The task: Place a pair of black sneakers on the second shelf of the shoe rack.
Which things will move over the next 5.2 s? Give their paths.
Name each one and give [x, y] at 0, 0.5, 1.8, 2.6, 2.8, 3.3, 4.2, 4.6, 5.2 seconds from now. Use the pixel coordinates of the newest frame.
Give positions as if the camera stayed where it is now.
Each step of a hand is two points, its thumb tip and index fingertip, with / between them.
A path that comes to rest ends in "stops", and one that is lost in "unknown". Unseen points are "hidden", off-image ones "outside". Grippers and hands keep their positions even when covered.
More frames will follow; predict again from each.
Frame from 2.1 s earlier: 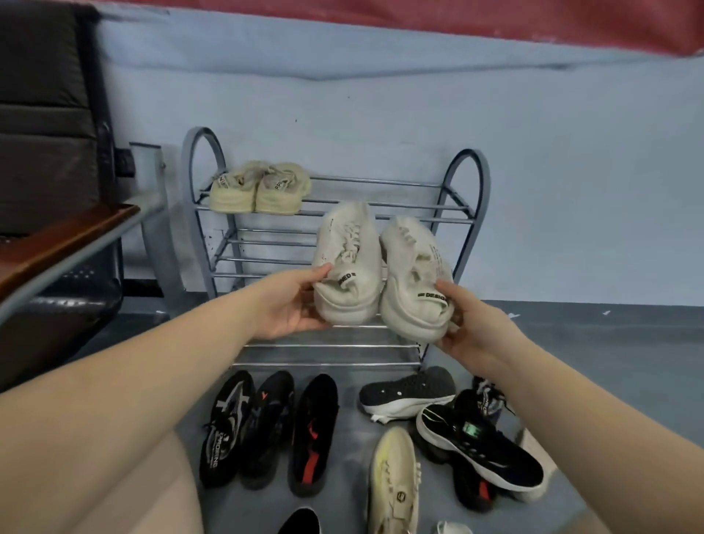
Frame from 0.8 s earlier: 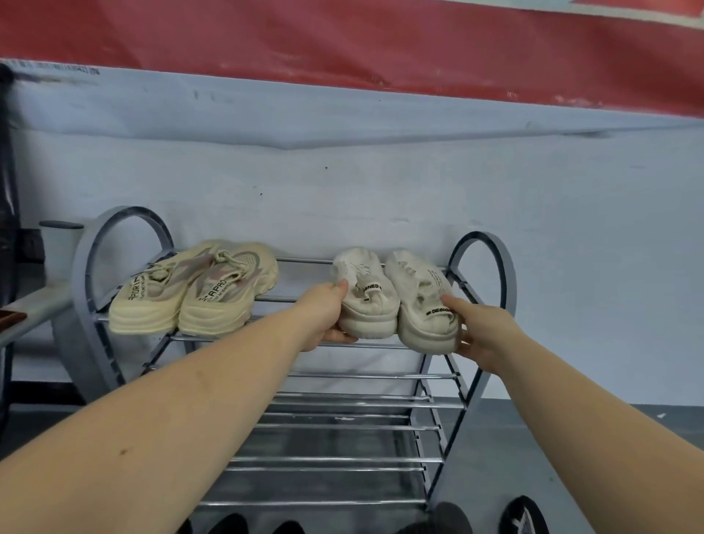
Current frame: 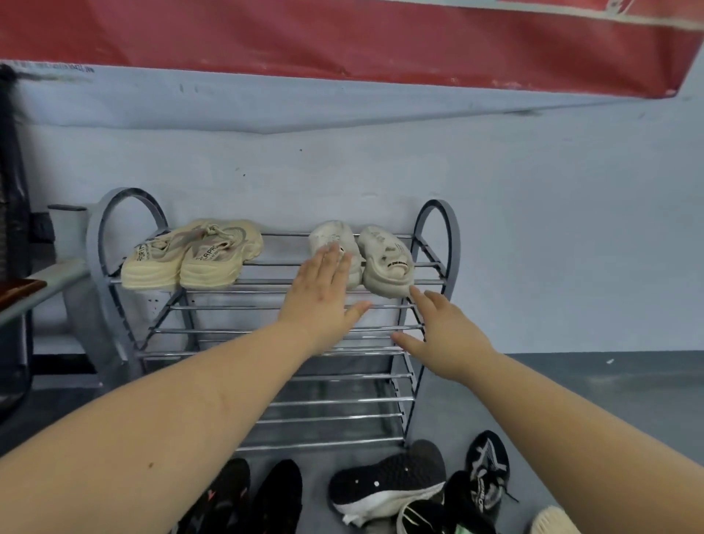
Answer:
black sneaker with green stripes: [438, 520] [438, 520] outside outside outside outside outside outside outside
left hand: [369, 297]/[346, 246] [411, 496]/[403, 429] [437, 521]/[408, 501] outside outside outside outside outside outside
right hand: [390, 328]/[411, 280] [442, 512]/[455, 447] outside outside/[382, 525] outside outside outside outside outside

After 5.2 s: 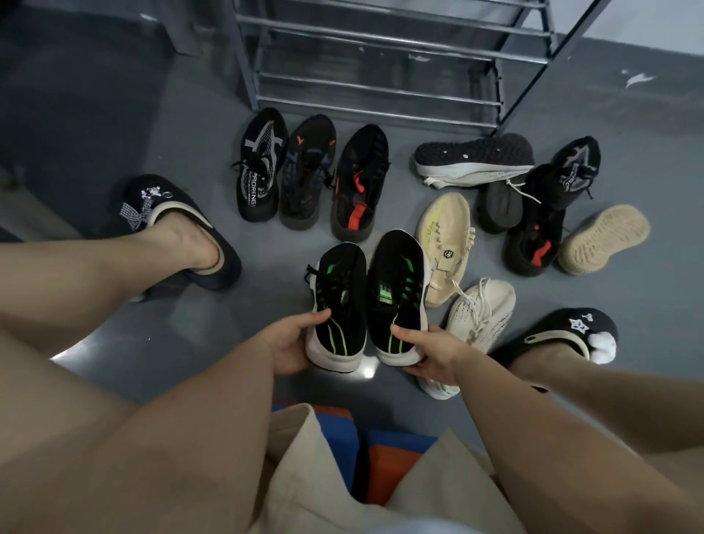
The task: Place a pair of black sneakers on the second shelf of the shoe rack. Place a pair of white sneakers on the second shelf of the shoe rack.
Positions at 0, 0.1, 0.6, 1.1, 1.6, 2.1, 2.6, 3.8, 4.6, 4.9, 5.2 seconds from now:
black sneaker with green stripes: [397, 295] [396, 293] [397, 286] [425, 214] outside outside outside outside outside stops
black sneaker with green stripes: [338, 307] [336, 303] [339, 286] [349, 207] outside outside outside outside outside stops
left hand: [332, 318]/[348, 321] [335, 318]/[348, 314] [338, 294]/[351, 293] [347, 207]/[363, 205] outside outside outside outside [360, 38]/outside [423, 143]/[433, 69] [476, 193]/[480, 136]
right hand: [387, 331]/[393, 330] [385, 327]/[390, 326] [392, 301]/[389, 300] [429, 212]/[419, 217] outside outside outside outside [377, 49]/outside [467, 151]/[512, 96] [537, 208]/[580, 169]

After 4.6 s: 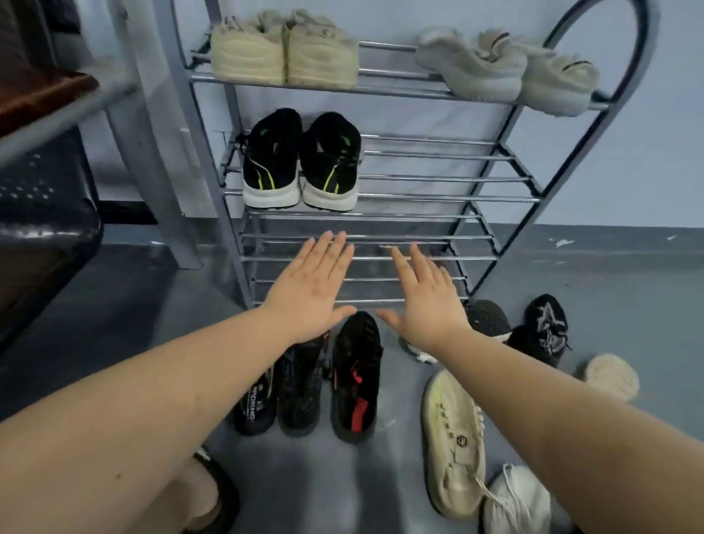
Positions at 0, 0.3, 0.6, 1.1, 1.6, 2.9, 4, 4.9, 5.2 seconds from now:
white sneaker with green heel tab: [475, 325] [475, 325] [475, 325] [475, 325] [458, 337] [511, 346] [484, 388] [534, 352] [532, 395]
left hand: [360, 302]/[349, 235] [428, 377]/[423, 311] [484, 406]/[471, 346] [446, 355]/[428, 317] [442, 354]/[421, 314] [463, 305]/[452, 326] [517, 346]/[498, 349] [550, 317]/[528, 351] [537, 366]/[519, 401]
right hand: [374, 304]/[395, 242] [467, 374]/[492, 322] [544, 410]/[568, 365] [506, 339]/[521, 317] [479, 317]/[497, 308] [622, 314]/[600, 308] [547, 287]/[540, 294] [593, 284]/[575, 322] [570, 347]/[542, 379]

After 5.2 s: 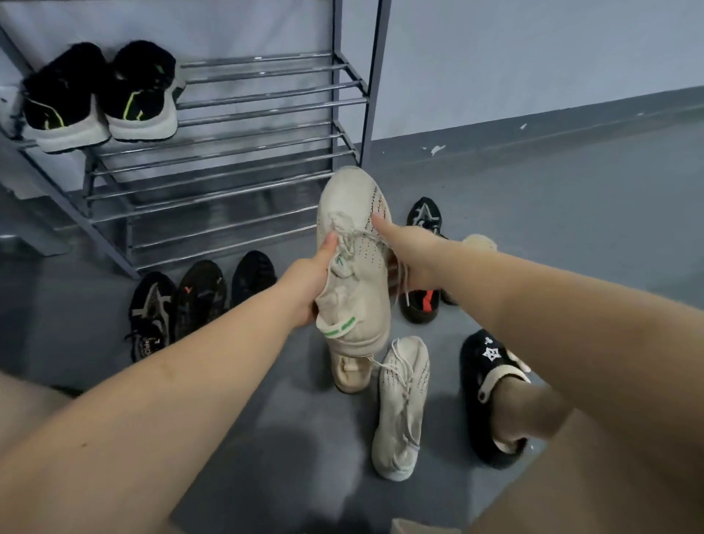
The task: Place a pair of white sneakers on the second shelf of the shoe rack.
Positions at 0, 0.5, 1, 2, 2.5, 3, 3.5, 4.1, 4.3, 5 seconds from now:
white sneaker with green heel tab: [353, 261] [414, 346] [447, 402] [451, 353] [372, 281] [328, 169] [310, 120] [306, 106] [306, 102] [302, 83]
white sneaker with green heel tab: [400, 407] [400, 407] [395, 408] [390, 355] [315, 284] [265, 185] [247, 122] [247, 105] [248, 107] [252, 91]
left hand: [340, 232]/[347, 269] [394, 317]/[402, 347] [386, 412]/[360, 418] [380, 361]/[388, 368] [293, 300]/[310, 304] [241, 189]/[259, 192] [224, 117]/[244, 124] [280, 127]/[260, 122] [277, 137]/[244, 115] [273, 117]/[232, 100]
right hand: [367, 210]/[368, 249] [417, 350]/[410, 356] [450, 411]/[444, 418] [460, 354]/[450, 361] [382, 280]/[375, 284] [328, 147]/[335, 167] [310, 90]/[315, 124] [298, 138]/[311, 116] [294, 154]/[322, 110] [310, 115]/[326, 99]

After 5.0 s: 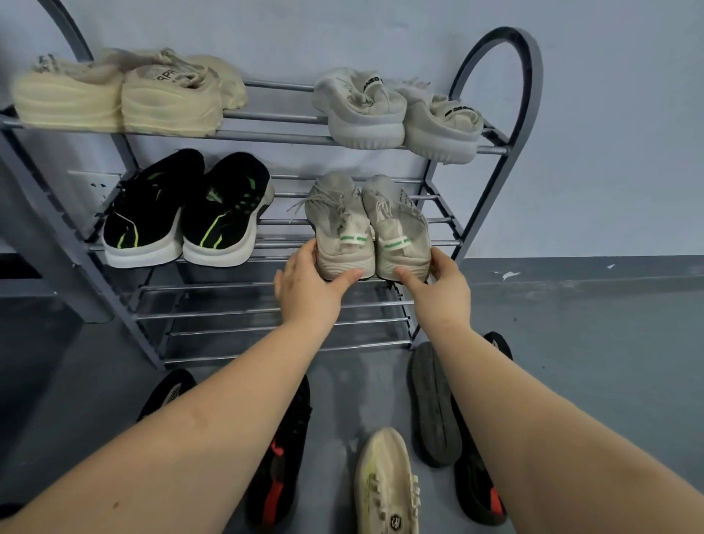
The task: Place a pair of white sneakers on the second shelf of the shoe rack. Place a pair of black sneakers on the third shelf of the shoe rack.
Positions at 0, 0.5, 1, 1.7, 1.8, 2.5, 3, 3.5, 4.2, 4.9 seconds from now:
white sneaker with green heel tab: [397, 228] [394, 209] stops
white sneaker with green heel tab: [340, 226] [342, 205] stops
black sneaker with orange marks: [435, 405] [435, 405] [435, 405] [435, 405] [435, 405] [435, 405] [435, 405] [440, 396] [460, 387] [387, 359]
left hand: [359, 263]/[316, 234] [359, 241]/[321, 214] [359, 244]/[308, 211] [425, 518]/[412, 398] outside/[410, 413] [464, 458]/[446, 397] [437, 447]/[417, 414] [437, 437]/[419, 415] [455, 432]/[443, 369] [331, 354]/[367, 403]
right hand: [400, 267]/[420, 247] [394, 243]/[426, 225] [387, 260]/[431, 223] [468, 469]/[469, 382] [500, 504]/[495, 411] [573, 482]/[555, 412] [469, 464]/[466, 421] [451, 447]/[462, 418] [461, 369]/[447, 398] [391, 357]/[353, 383]

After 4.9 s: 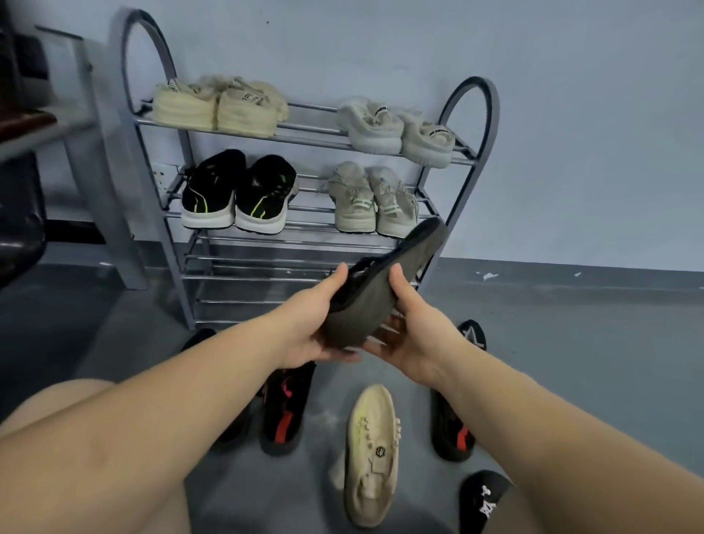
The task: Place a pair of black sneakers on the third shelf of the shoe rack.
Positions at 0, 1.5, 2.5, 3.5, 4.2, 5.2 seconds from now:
black sneaker with orange marks: [382, 283] [315, 443] [290, 375] [291, 377] [295, 383] [286, 314]
black sneaker with orange marks: [233, 427] [233, 427] [233, 427] [236, 333] [221, 402] [140, 341]
left hand: [348, 268]/[368, 304] [292, 463]/[295, 448] [221, 415]/[211, 434] [242, 389]/[225, 426] [237, 421]/[239, 426] [218, 334]/[219, 340]
right hand: [385, 267]/[360, 289] [308, 449]/[304, 461] [284, 400]/[294, 385] [279, 401]/[298, 391] [295, 405]/[296, 401] [279, 344]/[279, 334]

